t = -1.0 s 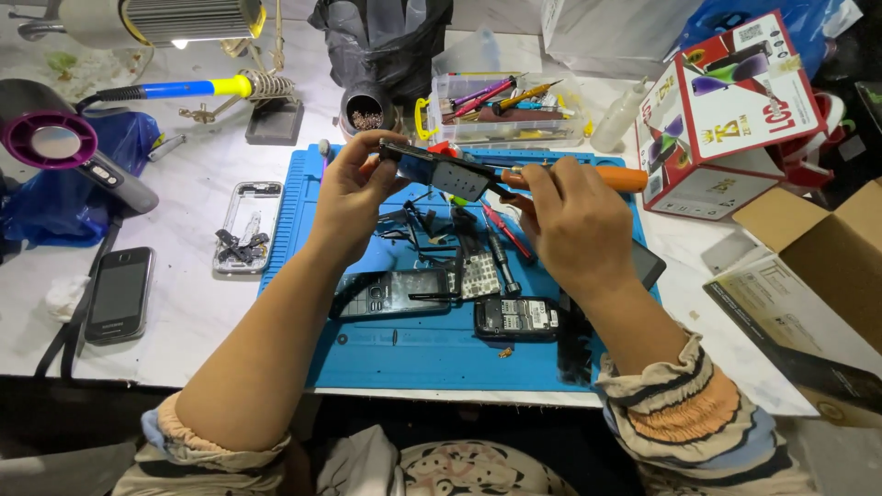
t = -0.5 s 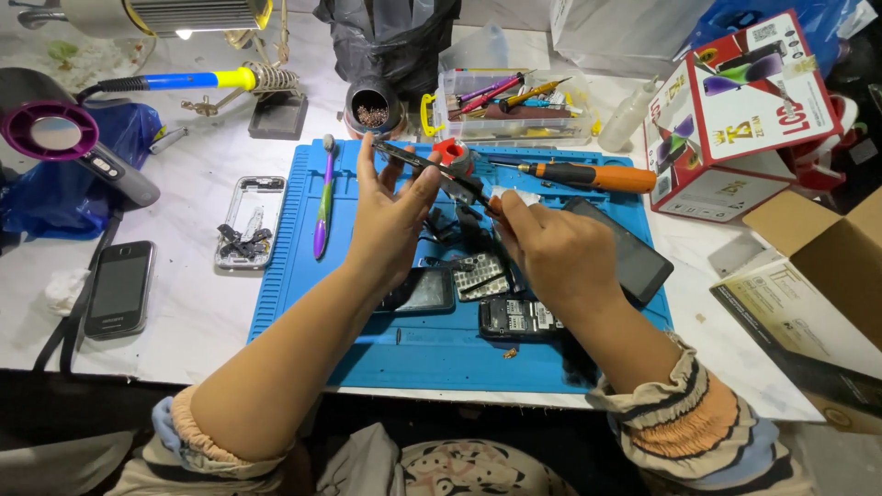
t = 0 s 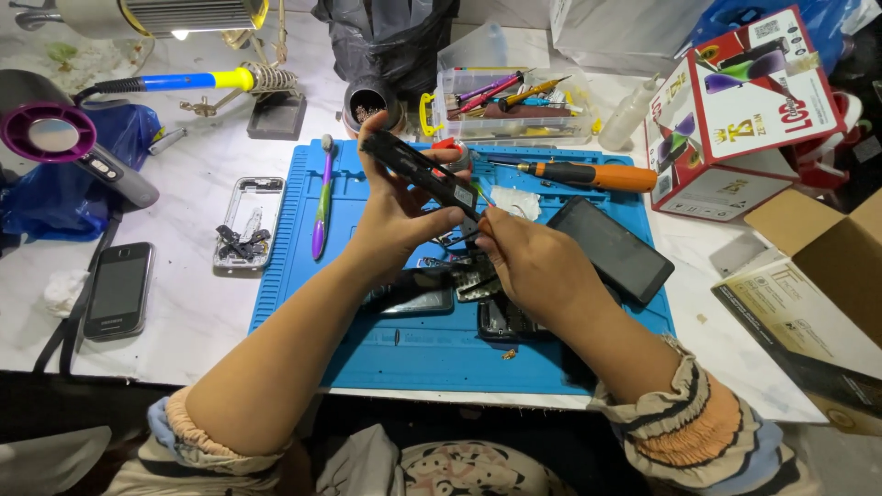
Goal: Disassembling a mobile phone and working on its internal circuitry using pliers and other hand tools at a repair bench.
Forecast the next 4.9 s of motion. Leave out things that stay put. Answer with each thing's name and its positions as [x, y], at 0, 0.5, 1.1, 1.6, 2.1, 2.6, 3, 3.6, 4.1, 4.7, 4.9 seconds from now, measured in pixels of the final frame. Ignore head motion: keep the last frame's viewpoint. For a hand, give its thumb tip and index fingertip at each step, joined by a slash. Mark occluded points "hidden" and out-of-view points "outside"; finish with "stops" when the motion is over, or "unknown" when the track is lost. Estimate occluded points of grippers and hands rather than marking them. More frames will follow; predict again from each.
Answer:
black phone chassis with circuit board: [422, 174] [427, 186] [421, 170] [420, 172] [429, 175] [432, 175] [435, 176] stops
small orange-handled screwdriver: [492, 211] [495, 211] [494, 212] [490, 214] [485, 217] stops
left hand: [465, 213]/[380, 114] [454, 233]/[397, 127] [462, 207]/[383, 115] [440, 193]/[367, 104] [454, 203]/[374, 112] [458, 200]/[386, 113] [461, 205]/[400, 117] [452, 214]/[407, 127] [454, 213]/[403, 121] [468, 213]/[408, 125] [464, 215]/[406, 122]
right hand: [481, 234]/[487, 217] [489, 241]/[478, 244] [481, 233]/[485, 204] [490, 232]/[487, 214] [480, 229]/[484, 221] [482, 230]/[481, 223] [472, 235]/[486, 224] stops

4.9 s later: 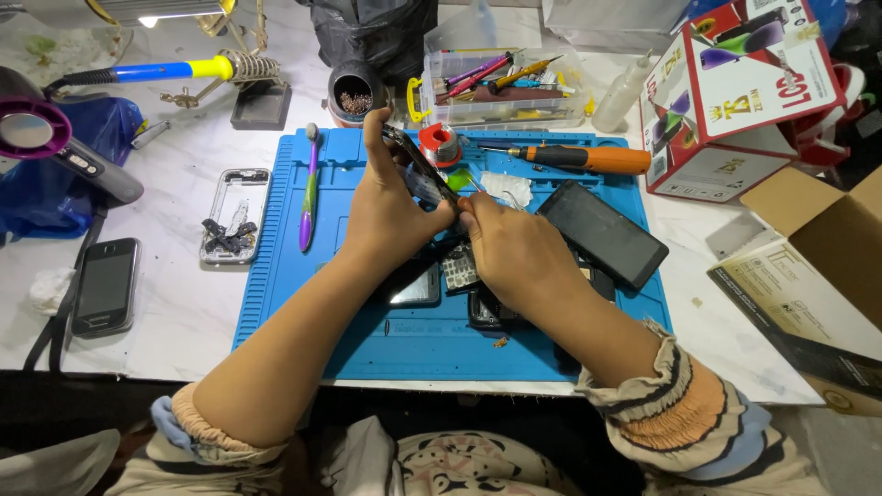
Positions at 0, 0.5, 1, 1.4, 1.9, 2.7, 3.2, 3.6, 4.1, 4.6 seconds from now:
black phone chassis with circuit board: [420, 169] [429, 179] [422, 173] [424, 168] [403, 190] [403, 198] [405, 203] [405, 209] [414, 193] [401, 183]
small orange-handled screwdriver: [463, 205] [470, 206] [468, 201] [470, 196] [447, 215] [439, 227] [440, 228] [444, 226] [454, 205] [454, 211]
left hand: [449, 203]/[384, 107] [441, 220]/[400, 120] [442, 210]/[389, 116] [459, 208]/[392, 121] [383, 141]/[370, 157] [375, 140]/[375, 137] [384, 145]/[383, 143] [387, 148]/[387, 146] [379, 128]/[385, 144] [383, 135]/[356, 154]
right hand: [462, 214]/[476, 213] [475, 216]/[478, 214] [468, 211]/[476, 213] [465, 207]/[483, 220] [445, 231]/[460, 226] [441, 243]/[453, 237] [445, 243]/[455, 230] [447, 242]/[454, 229] [452, 222]/[470, 221] [453, 226]/[468, 229]

